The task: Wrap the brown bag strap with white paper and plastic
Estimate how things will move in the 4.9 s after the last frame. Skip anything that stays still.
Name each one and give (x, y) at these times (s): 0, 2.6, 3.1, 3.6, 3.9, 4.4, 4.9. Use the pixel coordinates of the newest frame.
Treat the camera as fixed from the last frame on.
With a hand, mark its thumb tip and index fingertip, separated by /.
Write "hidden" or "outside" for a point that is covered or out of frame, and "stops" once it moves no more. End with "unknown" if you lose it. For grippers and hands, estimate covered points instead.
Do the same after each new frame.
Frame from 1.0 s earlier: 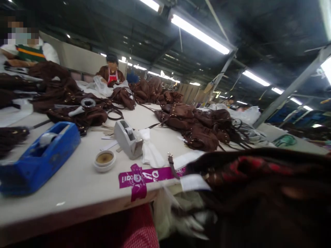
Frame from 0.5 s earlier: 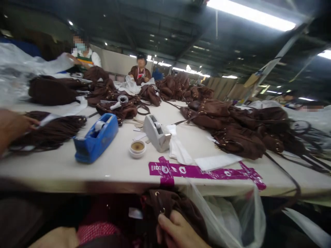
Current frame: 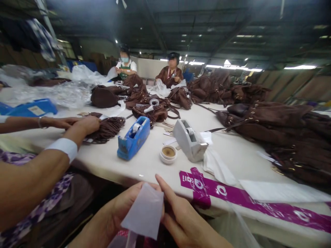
brown bag with strap: (163, 238) (161, 137) (205, 132) (192, 138) (183, 148) (177, 146) (173, 150)
translucent white paper sleeve: (144, 212) (157, 156) (193, 163) (188, 161) (183, 173) (175, 168) (172, 166)
left hand: (161, 199)/(157, 210) (145, 157)/(149, 148) (173, 160)/(171, 152) (191, 151)/(194, 156) (188, 163)/(185, 164) (180, 156)/(173, 165) (174, 154)/(174, 168)
right hand: (166, 216)/(156, 179) (167, 147)/(170, 150) (211, 145)/(205, 151) (195, 151)/(191, 153) (186, 158)/(191, 160) (182, 152)/(184, 164) (177, 153)/(179, 164)

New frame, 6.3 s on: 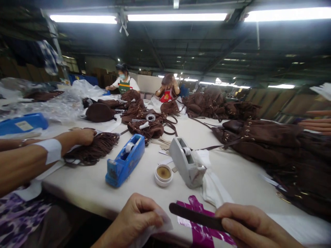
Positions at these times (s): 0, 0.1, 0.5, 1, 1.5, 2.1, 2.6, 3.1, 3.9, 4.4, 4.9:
brown bag with strap: (197, 219) (199, 223) (196, 229) outside outside outside outside outside outside outside outside
translucent white paper sleeve: (154, 227) (156, 230) (159, 239) outside outside outside outside outside outside outside outside
left hand: (164, 223)/(167, 224) (166, 226)/(167, 229) (165, 235)/(171, 240) outside outside outside outside outside outside outside outside

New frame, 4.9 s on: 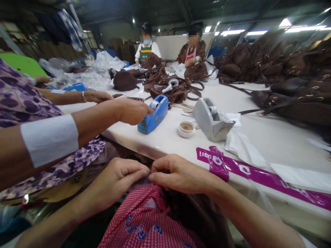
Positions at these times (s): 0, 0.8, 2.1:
brown bag with strap: (194, 214) (186, 217) (191, 203)
translucent white paper sleeve: (142, 181) (122, 182) (138, 176)
left hand: (145, 169)/(145, 181) (129, 191)/(134, 173) (147, 168)/(143, 174)
right hand: (153, 178)/(162, 185) (157, 188)/(161, 195) (160, 174)/(163, 178)

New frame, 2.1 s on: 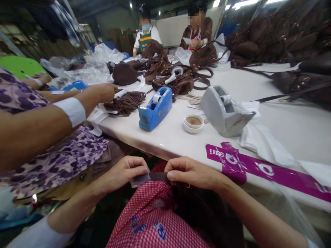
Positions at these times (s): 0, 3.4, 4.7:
brown bag with strap: (202, 214) (167, 191) (200, 209)
translucent white paper sleeve: (141, 180) (127, 191) (155, 182)
right hand: (165, 178)/(168, 182) (153, 172)/(160, 181) (182, 188)/(176, 181)

